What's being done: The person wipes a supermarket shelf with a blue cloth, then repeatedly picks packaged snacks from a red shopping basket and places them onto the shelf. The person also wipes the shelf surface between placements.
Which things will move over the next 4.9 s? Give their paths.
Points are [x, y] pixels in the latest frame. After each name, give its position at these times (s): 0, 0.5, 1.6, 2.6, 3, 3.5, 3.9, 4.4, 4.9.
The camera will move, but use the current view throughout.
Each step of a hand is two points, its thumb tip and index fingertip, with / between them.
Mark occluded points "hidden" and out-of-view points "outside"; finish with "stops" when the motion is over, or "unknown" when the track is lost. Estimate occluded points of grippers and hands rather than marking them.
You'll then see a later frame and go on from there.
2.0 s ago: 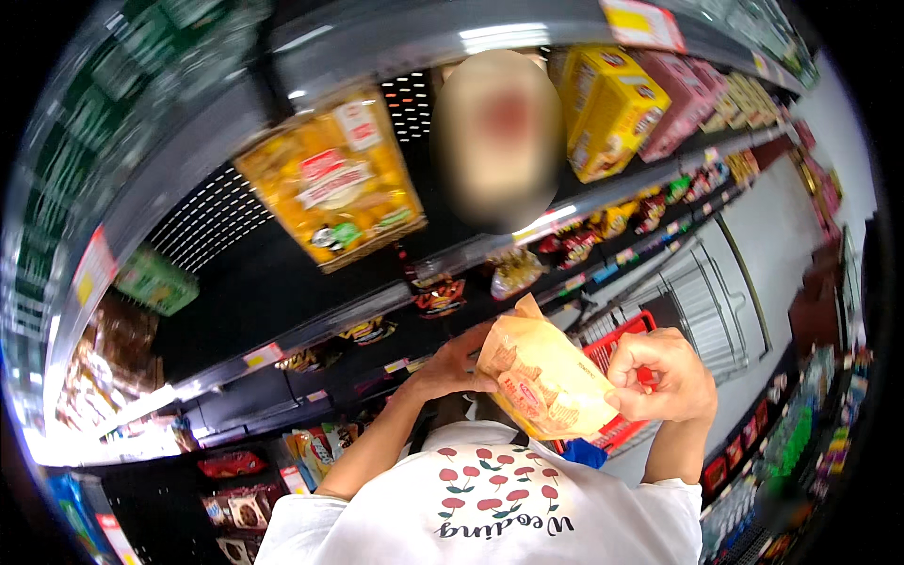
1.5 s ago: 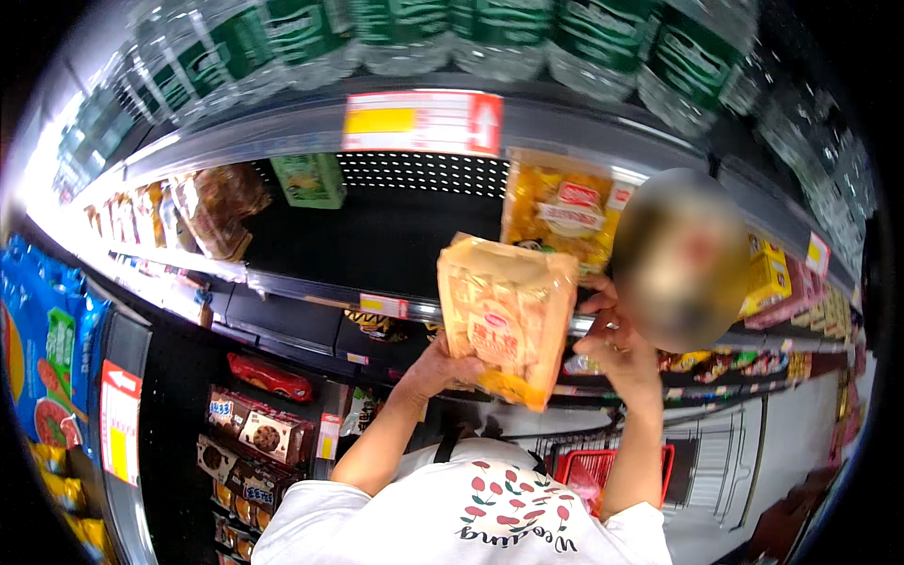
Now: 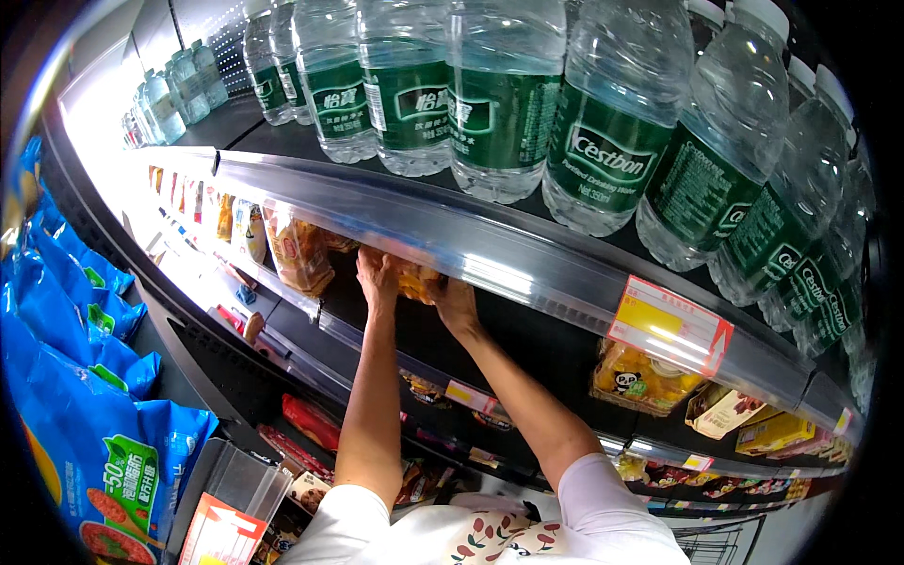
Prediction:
orange Swiss roll bag: [412, 280] [414, 282] [403, 241] stops
orange Swiss roll bag: hidden hidden outside outside outside [698, 557] [673, 523] [567, 403] [449, 302]
left hand: [385, 255]/[373, 242] [386, 257]/[367, 245] [625, 470]/[647, 450] [614, 475]/[630, 458] [612, 477]/[631, 462] [626, 541]/[658, 502] [608, 518]/[620, 486] [502, 401]/[509, 376] [410, 307]/[391, 289]
right hand: [422, 281]/[436, 263] [436, 302]/[451, 279] outside outside outside outside [711, 532]/[703, 544] [555, 461]/[585, 412] [451, 337]/[472, 317]

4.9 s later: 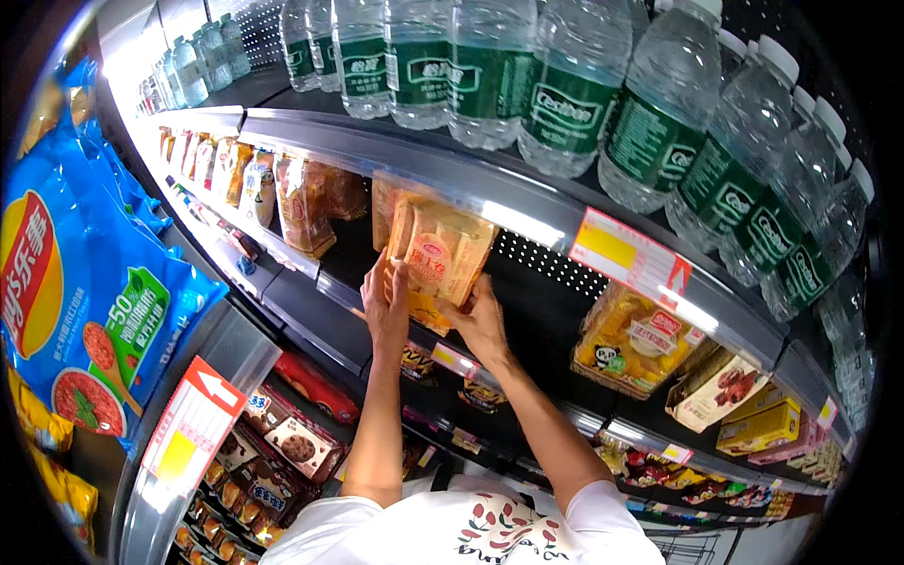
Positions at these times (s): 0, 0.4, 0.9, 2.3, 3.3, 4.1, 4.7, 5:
orange Swiss roll bag: [438, 258] [388, 238] stops
pink Swiss roll bag: hidden hidden hidden [561, 562] outside [626, 506] [535, 333] [520, 295]
left hand: [403, 269]/[386, 253] [386, 263]/[356, 243] [394, 272]/[369, 250] [579, 390]/[587, 379] [577, 455]/[587, 449] [586, 462]/[596, 478] [451, 326]/[490, 320] [454, 294]/[460, 286]
right hand: [439, 301]/[459, 284] [398, 272]/[419, 242] [410, 283]/[427, 263] outside outside [641, 543]/[648, 551] [510, 395]/[547, 355] [518, 324]/[542, 298]

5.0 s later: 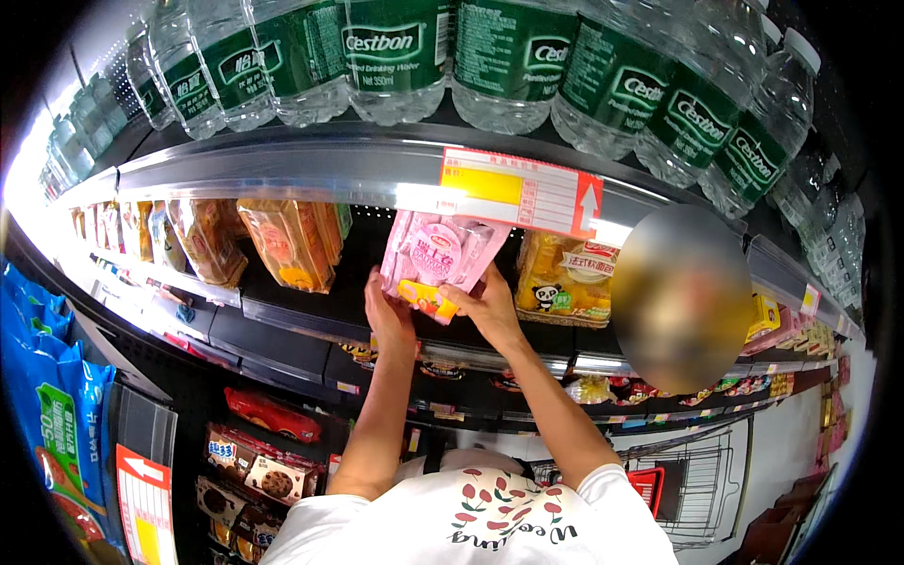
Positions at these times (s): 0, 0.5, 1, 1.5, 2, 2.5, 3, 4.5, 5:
pink Swiss roll bag: [439, 258] [427, 249] [431, 249] [446, 210] stops
pink Swiss roll bag: [608, 523] [608, 523] [608, 523] [608, 523] [608, 523] [552, 520] [566, 515] [657, 466] [569, 384]
left hand: [376, 277]/[381, 266] [393, 237]/[392, 229] [399, 238]/[395, 228] [410, 272]/[403, 256] [513, 346]/[516, 329] [570, 400]/[577, 396] [564, 407]/[567, 403] [596, 495]/[617, 437] [521, 429]/[525, 385]
right hand: [447, 289]/[465, 254] [449, 236]/[459, 221] [450, 233]/[458, 221] [465, 334]/[470, 314] [572, 488]/[574, 482] [542, 532]/[546, 538] [555, 517]/[555, 525] [682, 470]/[683, 475] [572, 428]/[600, 371]

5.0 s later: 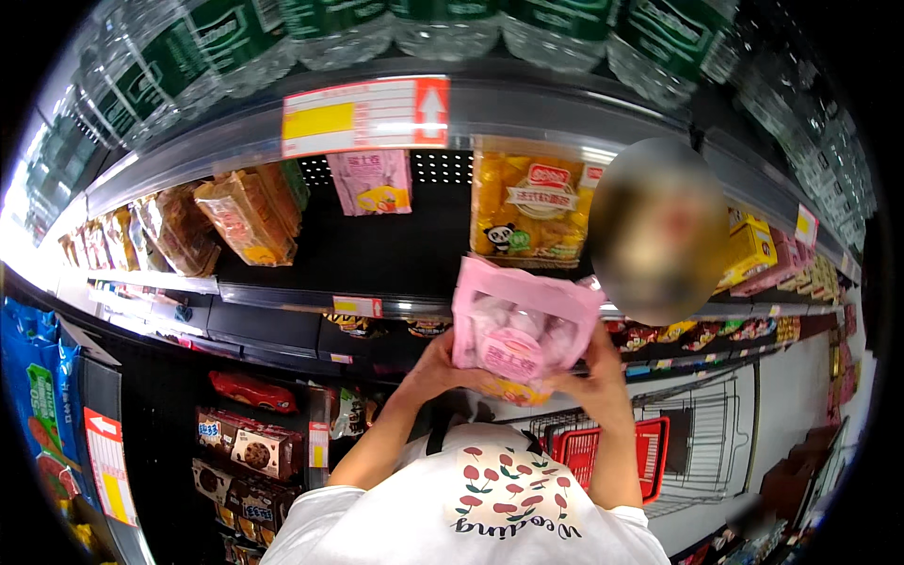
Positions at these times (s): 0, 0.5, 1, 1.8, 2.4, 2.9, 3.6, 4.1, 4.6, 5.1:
pink Swiss roll bag: [520, 329] [379, 227] [375, 224] [369, 210] [371, 182] stops
small cream cake packet with pink swirl: [581, 498] [581, 498] [581, 498] [581, 498] [581, 498] [581, 498] [565, 492] [570, 477] [642, 453] [614, 430]
left hand: [489, 382]/[491, 334] [384, 267]/[363, 237] [367, 220]/[348, 199] [356, 239]/[339, 224] [574, 432]/[568, 424] [585, 463]/[597, 450] [536, 444]/[539, 437] [534, 445]/[538, 438] [546, 451]/[557, 429] [565, 450]/[588, 389]
right hand: [536, 379]/[563, 313] [412, 260]/[422, 226] [392, 219]/[406, 195] [413, 263]/[417, 242] [479, 397]/[476, 391] [545, 439]/[547, 425] [568, 500]/[558, 501] [570, 478]/[570, 479] [634, 469]/[639, 467] [634, 434]/[640, 431]

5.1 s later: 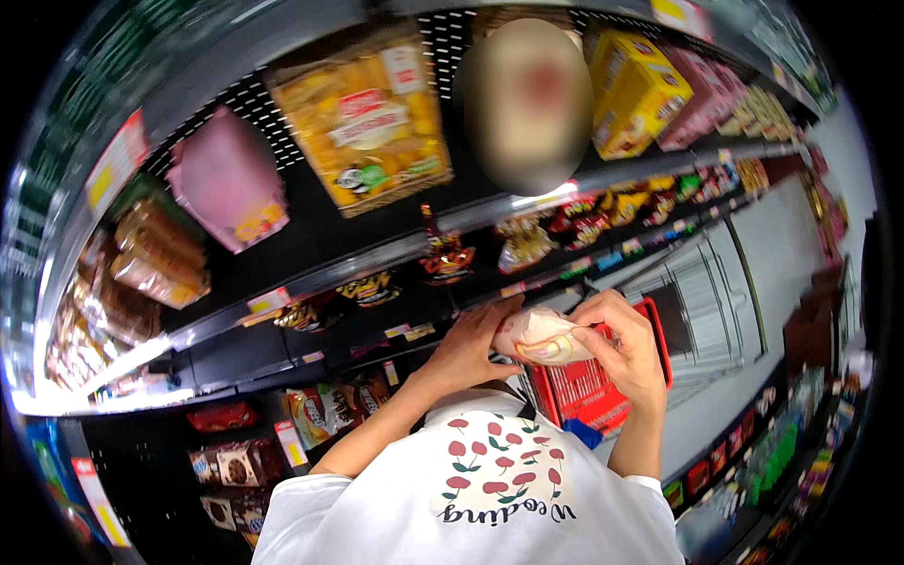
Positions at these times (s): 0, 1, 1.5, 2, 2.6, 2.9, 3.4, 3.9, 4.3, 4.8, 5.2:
small cream cake packet with pink swirl: [544, 336] [263, 255] [239, 223] [238, 227] [229, 228] stops
yellow soft bread bag with panda: [366, 124] [366, 124] [366, 124] [366, 124] [366, 124] [373, 137] [383, 146] [364, 203] [538, 203] [633, 360] [620, 376]
left hand: [520, 372]/[519, 299] [294, 287]/[270, 259] [260, 256]/[220, 240] [253, 264]/[215, 248] [299, 193]/[267, 163] [324, 137]/[283, 117] [354, 176]/[321, 156] [368, 228]/[347, 208] [483, 248]/[457, 193] [515, 317]/[522, 284] [500, 327]/[506, 301]
right hand: [577, 334]/[583, 329] [299, 287]/[303, 255] [271, 245]/[278, 218] [279, 250]/[281, 222] [429, 85]/[453, 56] [412, 85]/[441, 54] [454, 101]/[512, 40] [430, 186]/[417, 168] [649, 218]/[663, 206] [660, 365]/[662, 370] [642, 382]/[642, 386]

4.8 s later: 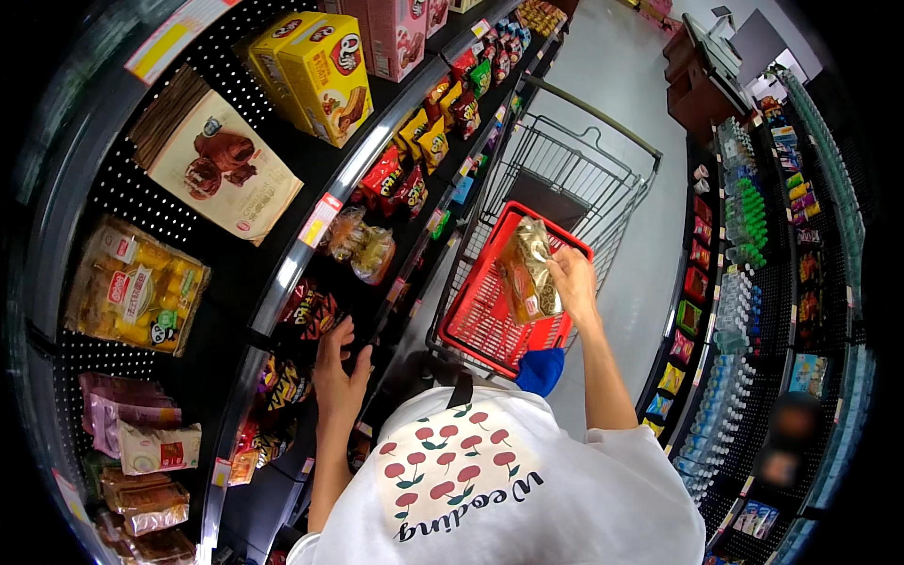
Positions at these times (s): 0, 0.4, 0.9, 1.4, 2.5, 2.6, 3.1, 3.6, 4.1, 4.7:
yellow soft bread bag with panda: [531, 270] [546, 278] [554, 281] [556, 279] [566, 266] stops
yellow soft bread bag with panda: [138, 287] [138, 287] [138, 287] [155, 289] [157, 329] [158, 358] [147, 384] [485, 320] [530, 277] [529, 276]
left hand: [368, 350]/[349, 320] [369, 362]/[355, 339] [264, 352]/[242, 338] [89, 337]/[82, 337] [140, 389]/[135, 393] [163, 407]/[158, 412] [117, 402]/[107, 407] [435, 293]/[436, 281] [407, 337]/[409, 328] [291, 275]/[282, 258]
right hand: [550, 263]/[556, 264] [564, 271]/[567, 274] [578, 274]/[582, 268] [533, 285]/[533, 273] [207, 351]/[164, 329] [188, 371]/[142, 355] [165, 354]/[165, 340] [514, 314]/[531, 307] [546, 274]/[553, 278] [562, 272]/[564, 268]

